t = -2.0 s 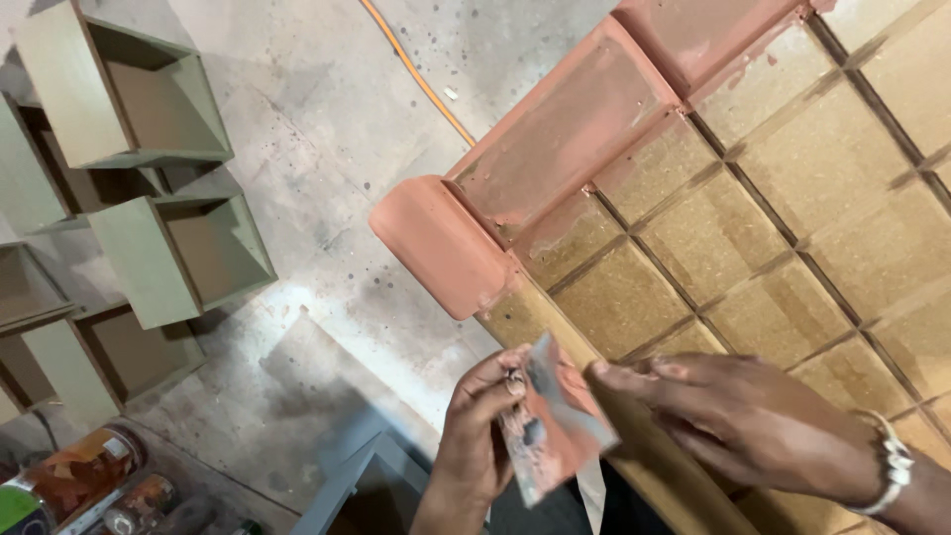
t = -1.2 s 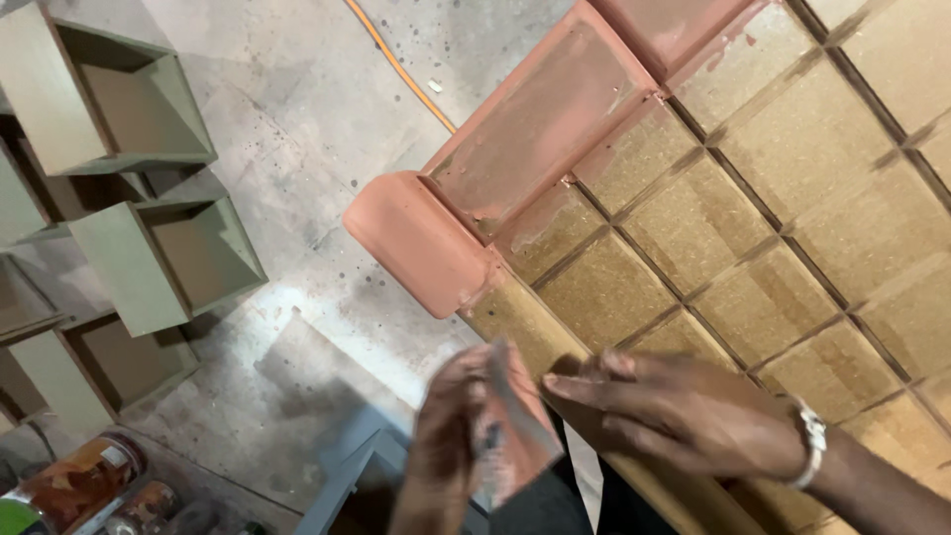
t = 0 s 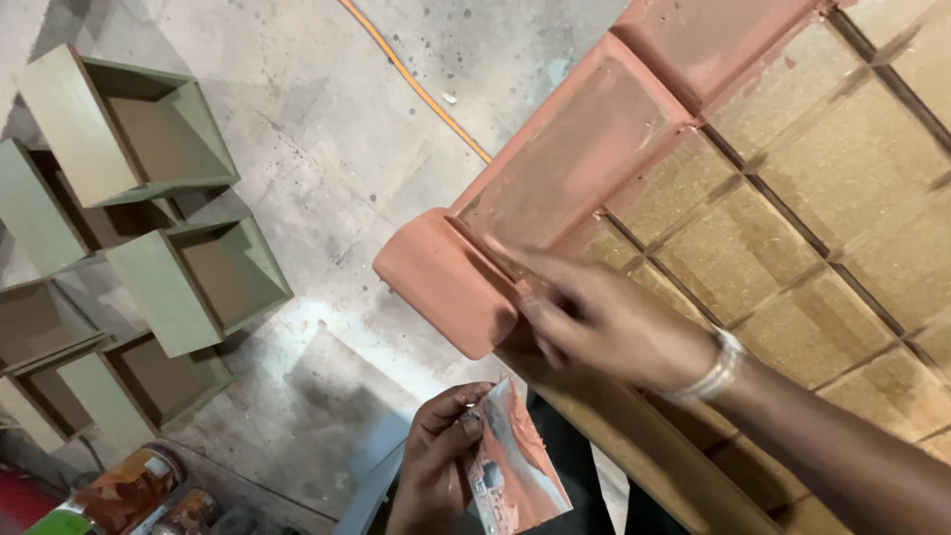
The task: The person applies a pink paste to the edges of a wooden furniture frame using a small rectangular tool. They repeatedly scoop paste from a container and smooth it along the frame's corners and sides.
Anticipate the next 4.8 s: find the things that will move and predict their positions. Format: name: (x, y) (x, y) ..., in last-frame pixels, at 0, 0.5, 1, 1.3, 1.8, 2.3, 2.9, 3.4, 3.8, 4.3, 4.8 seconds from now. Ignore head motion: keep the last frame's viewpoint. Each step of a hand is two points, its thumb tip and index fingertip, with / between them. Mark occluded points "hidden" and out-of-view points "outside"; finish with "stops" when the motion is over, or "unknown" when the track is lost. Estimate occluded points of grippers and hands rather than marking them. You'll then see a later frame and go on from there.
small rectangular metal putty scraper: (514, 461) (508, 450) (556, 452) (533, 441) (544, 458) (574, 452) (576, 434) (551, 446) (537, 441) (565, 435) (555, 420)
left hand: (470, 429)/(488, 395) (470, 424)/(481, 389) (515, 409)/(534, 375) (497, 404)/(511, 376) (515, 417)/(530, 388) (530, 413)/(545, 385) (539, 398)/(559, 369) (512, 399)/(527, 372) (506, 400)/(519, 372) (529, 391)/(551, 362) (523, 375)/(541, 346)
right hand: (536, 314)/(500, 234) (549, 325)/(495, 265) (644, 467)/(574, 411) (596, 336)/(577, 258) (609, 438)/(550, 382) (644, 275)/(644, 203) (644, 299)/(625, 246) (634, 286)/(670, 195) (602, 346)/(601, 257) (668, 214)/(724, 132) (655, 265)/(692, 188)

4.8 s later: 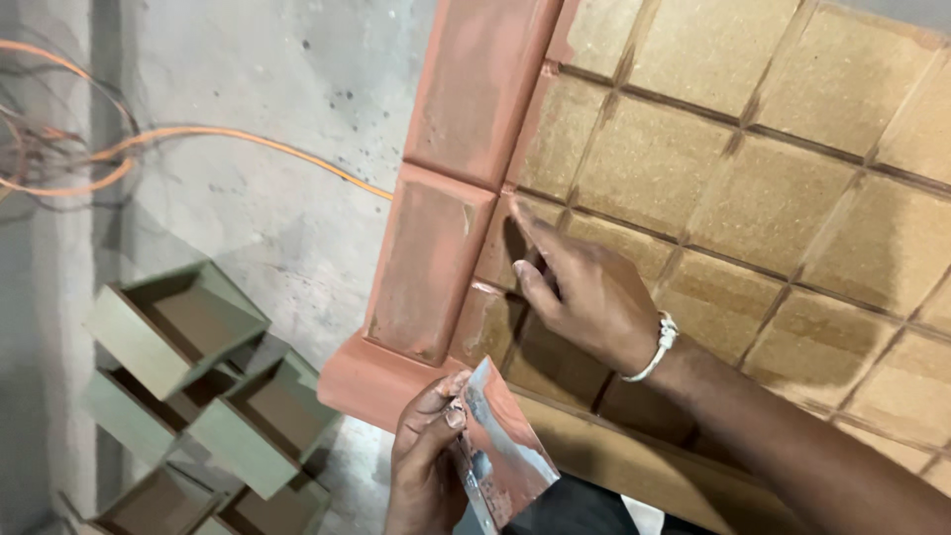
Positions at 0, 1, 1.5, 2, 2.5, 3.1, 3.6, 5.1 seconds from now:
small rectangular metal putty scraper: (501, 446) (435, 413) (469, 413) (503, 427) (479, 406) (471, 393) (434, 404) (415, 408)
left hand: (453, 416)/(471, 378) (411, 367)/(432, 343) (433, 369)/(457, 344) (468, 383)/(491, 356) (441, 365)/(459, 337) (439, 345)/(461, 315) (399, 368)/(420, 336) (385, 379)/(401, 348)
right hand: (522, 270)/(519, 190) (477, 392)/(448, 311) (541, 290)/(555, 222) (574, 396)/(518, 336) (542, 199)/(542, 133) (527, 358)/(475, 304) (493, 171)/(482, 110) (479, 155)/(486, 144)

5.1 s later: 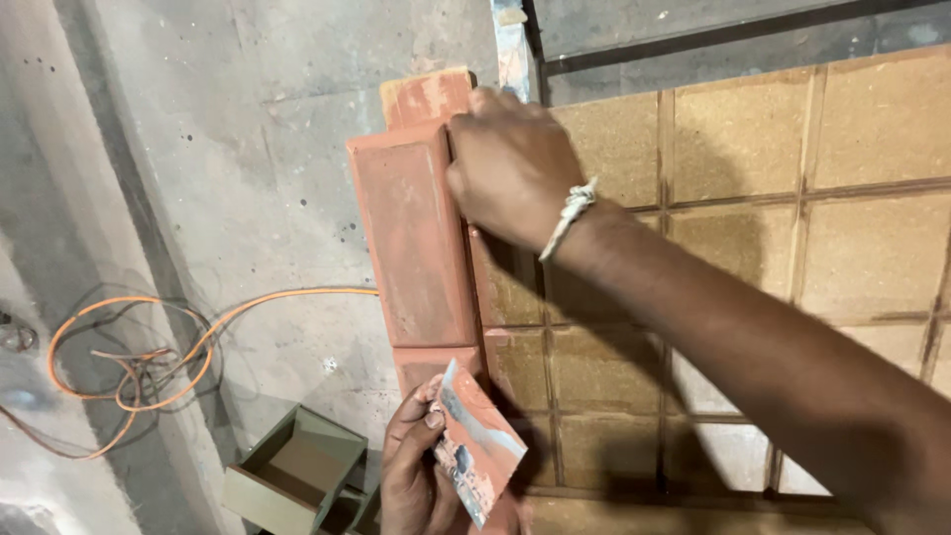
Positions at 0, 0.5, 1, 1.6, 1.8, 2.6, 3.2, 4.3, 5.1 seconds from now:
small rectangular metal putty scraper: (475, 443) (431, 457) (480, 497) (474, 463) (518, 447) (457, 327) (335, 293) (337, 303) outside
left hand: (438, 418)/(448, 382) (397, 432)/(403, 397) (451, 441)/(470, 413) (445, 417)/(475, 373) (482, 385)/(514, 346) (420, 301)/(446, 272) (312, 236)/(349, 208) (310, 267)/(339, 245) outside
right hand: (474, 163)/(480, 146) (500, 250)/(513, 233) (575, 451)/(487, 444) (612, 475)/(516, 434) outside/(642, 303) (520, 478)/(666, 206) (513, 34)/(543, 10) (457, 370)/(479, 362) outside

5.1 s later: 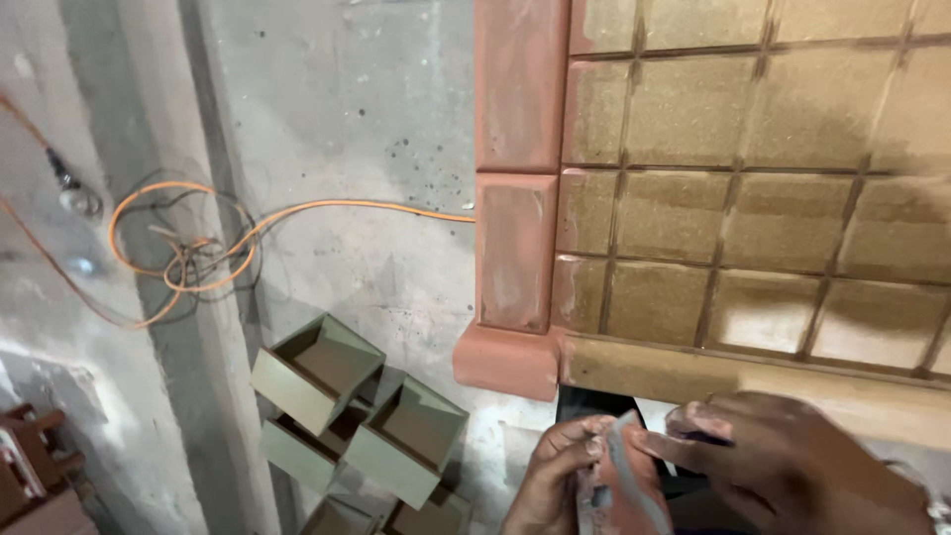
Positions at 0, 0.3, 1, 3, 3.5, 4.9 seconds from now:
small rectangular metal putty scraper: (624, 483) (631, 519) outside outside outside outside
left hand: (595, 450)/(610, 432) (595, 475)/(612, 451) outside outside outside outside
right hand: (708, 478)/(645, 438) (743, 498)/(665, 461) outside unknown

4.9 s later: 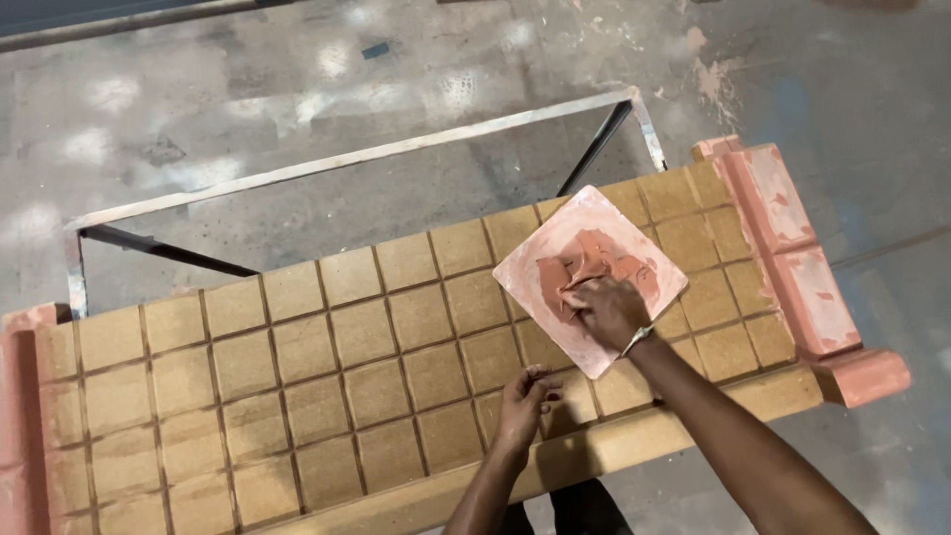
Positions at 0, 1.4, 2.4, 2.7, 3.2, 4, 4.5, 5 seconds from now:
small rectangular metal putty scraper: (576, 293) (589, 304) (679, 390) (715, 424) outside (823, 509) (775, 486) (771, 495)
left hand: (545, 381)/(551, 371) (545, 386)/(548, 376) (612, 391)/(612, 380) (719, 462)/(717, 448) (861, 534)/(879, 518) (785, 504)/(804, 484) (742, 477)/(759, 460) (742, 478)/(757, 475)
right hand: (578, 317)/(571, 300) (589, 316)/(579, 306) (634, 311)/(632, 301) (762, 439)/(737, 424) outside (844, 419)/(823, 395) (834, 434)/(816, 398) (821, 424)/(809, 386)

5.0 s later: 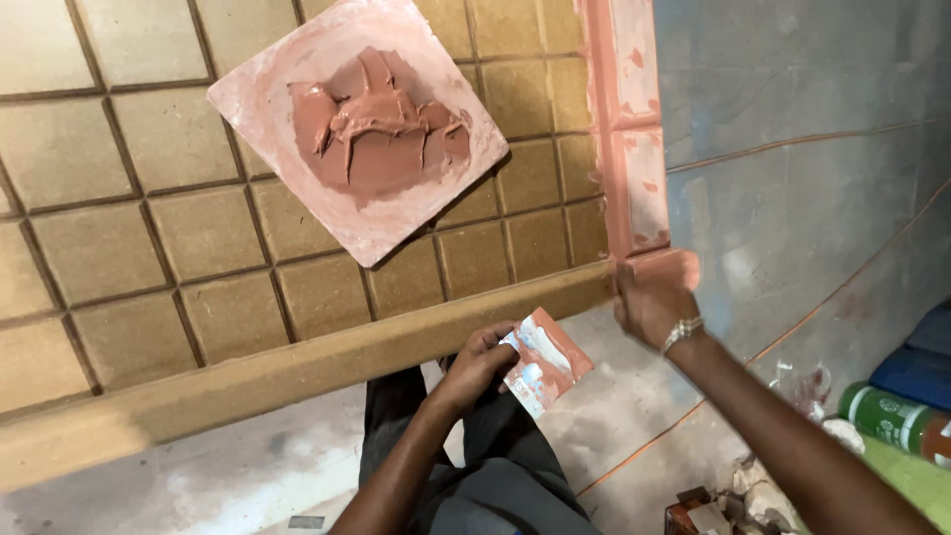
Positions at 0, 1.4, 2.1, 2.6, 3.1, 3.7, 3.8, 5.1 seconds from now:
small rectangular metal putty scraper: (542, 363) (581, 411) (580, 426) (596, 439) (606, 399) (616, 324) (610, 313) (576, 308)
left hand: (518, 346)/(535, 343) (552, 401)/(566, 384) (550, 421)/(563, 401) (576, 424)/(598, 399) (587, 381)/(603, 366) (596, 307)/(606, 297) (589, 292)/(597, 278) (563, 286)/(575, 275)
right hand: (619, 295)/(619, 256) (639, 332)/(633, 298) (637, 311)/(622, 297) (645, 437)/(621, 419) (665, 426)/(639, 408) (662, 297)/(651, 273) (666, 287)/(658, 267) (627, 340)/(613, 324)

